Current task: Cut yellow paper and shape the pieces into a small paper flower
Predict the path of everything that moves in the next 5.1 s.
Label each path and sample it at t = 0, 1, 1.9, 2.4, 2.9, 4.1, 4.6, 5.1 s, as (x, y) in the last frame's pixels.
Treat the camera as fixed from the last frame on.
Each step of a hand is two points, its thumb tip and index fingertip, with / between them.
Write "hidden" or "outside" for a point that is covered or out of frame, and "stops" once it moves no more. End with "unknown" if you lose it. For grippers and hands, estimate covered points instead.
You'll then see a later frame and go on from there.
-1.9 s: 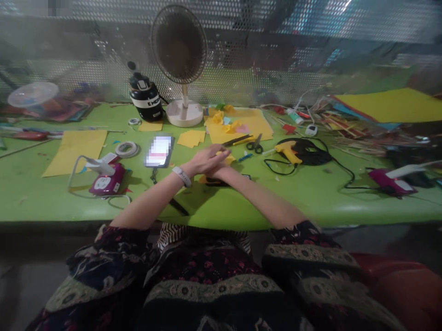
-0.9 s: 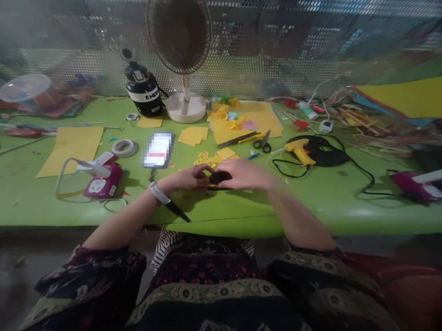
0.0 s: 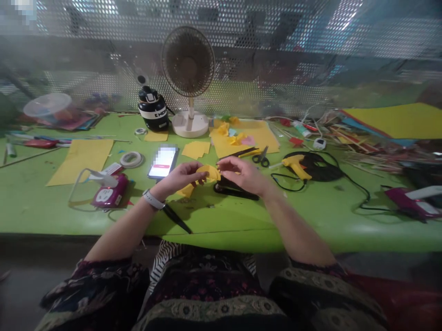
left hand: (208, 174)/(206, 176) (210, 175)/(208, 178) (208, 174)/(207, 178) (208, 173)/(209, 176) (209, 174)/(209, 176) (212, 185)/(210, 180) (211, 185)/(208, 182) (209, 183)/(208, 181)
right hand: (223, 172)/(217, 168) (219, 176)/(216, 173) (218, 178)/(215, 175) (219, 177)/(215, 176) (218, 178)/(214, 175) (212, 179)/(209, 177) (209, 176)/(213, 182) (211, 174)/(215, 181)

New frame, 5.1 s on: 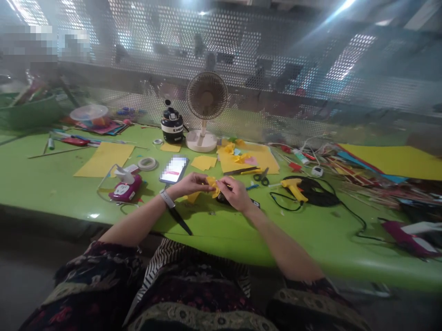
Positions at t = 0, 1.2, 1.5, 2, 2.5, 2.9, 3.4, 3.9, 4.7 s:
left hand: (213, 191)/(212, 190) (213, 183)/(216, 178) (211, 180)/(215, 176) (210, 183)/(216, 178) stops
right hand: (217, 182)/(219, 190) (218, 182)/(217, 185) (219, 182)/(222, 174) (220, 180)/(221, 175) (221, 179)/(220, 180) (221, 180)/(220, 181) (220, 180)/(220, 182) (220, 179)/(220, 182) (221, 181)/(220, 178)

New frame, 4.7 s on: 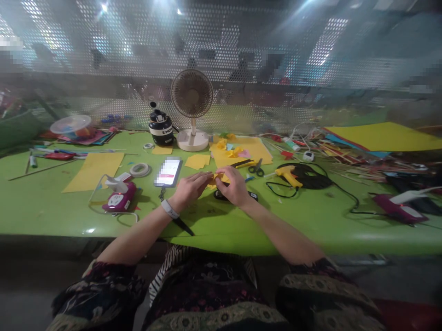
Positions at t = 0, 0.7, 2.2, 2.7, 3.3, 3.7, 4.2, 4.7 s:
left hand: (209, 182)/(214, 176) (208, 179)/(205, 171) (207, 176)/(204, 167) (208, 177)/(208, 172) stops
right hand: (217, 177)/(215, 175) (218, 175)/(214, 175) (209, 186)/(205, 171) (215, 179)/(211, 172) (217, 176)/(215, 167) (222, 170)/(221, 161) (221, 171)/(220, 162) (222, 171)/(220, 164)

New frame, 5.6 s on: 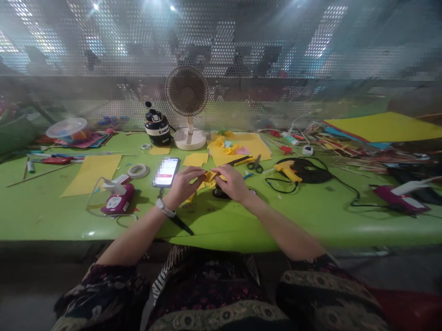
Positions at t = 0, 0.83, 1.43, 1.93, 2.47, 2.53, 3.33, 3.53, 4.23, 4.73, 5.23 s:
left hand: (203, 177)/(207, 173) (200, 172)/(203, 166) (203, 175)/(205, 170) (203, 179)/(209, 175) (204, 178)/(206, 175) (204, 178)/(206, 176) (208, 181)/(213, 174) (207, 187)/(211, 167) (212, 193)/(209, 168) (221, 205)/(211, 168) (213, 189)/(207, 161)
right hand: (215, 175)/(209, 172) (219, 173)/(212, 171) (217, 174)/(209, 172) (215, 176)/(209, 176) (215, 178)/(207, 175) (215, 178)/(207, 175) (213, 180)/(204, 173) (212, 187)/(203, 166) (198, 211)/(207, 163) (196, 209)/(211, 165) (205, 187)/(207, 162)

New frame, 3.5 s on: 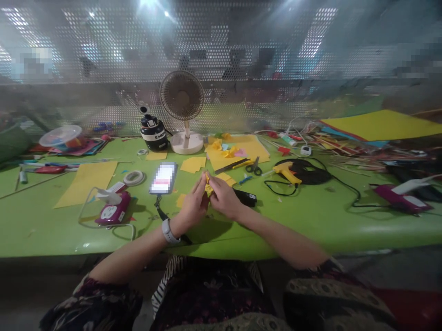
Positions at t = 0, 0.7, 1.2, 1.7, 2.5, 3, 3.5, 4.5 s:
left hand: (205, 193)/(209, 172) (211, 198)/(206, 173) (220, 211)/(208, 174) (211, 194)/(204, 166) (202, 184)/(204, 176) (203, 186)/(205, 177) (202, 184)/(204, 180) (201, 176)/(198, 169)
right hand: (210, 192)/(200, 171) (196, 219)/(204, 169) (194, 216)/(208, 170) (203, 193)/(204, 167) (208, 186)/(205, 174) (212, 185)/(206, 174) (211, 186)/(206, 179) (215, 176)/(212, 175)

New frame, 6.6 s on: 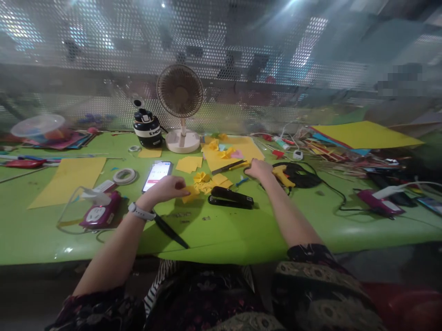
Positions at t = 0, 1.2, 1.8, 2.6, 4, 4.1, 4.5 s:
small folded yellow paper square: (189, 193) (192, 174) (188, 170) (190, 172) stops
black-handled scissors: (253, 169) (259, 146) (219, 172) (215, 183) stops
left hand: (190, 193)/(181, 193) (193, 175)/(187, 175) (191, 171)/(187, 172) (193, 173)/(192, 176) stops
right hand: (246, 171)/(252, 165) (258, 154)/(259, 153) (220, 185)/(223, 180) (213, 193)/(219, 189) (211, 196)/(218, 190) stops

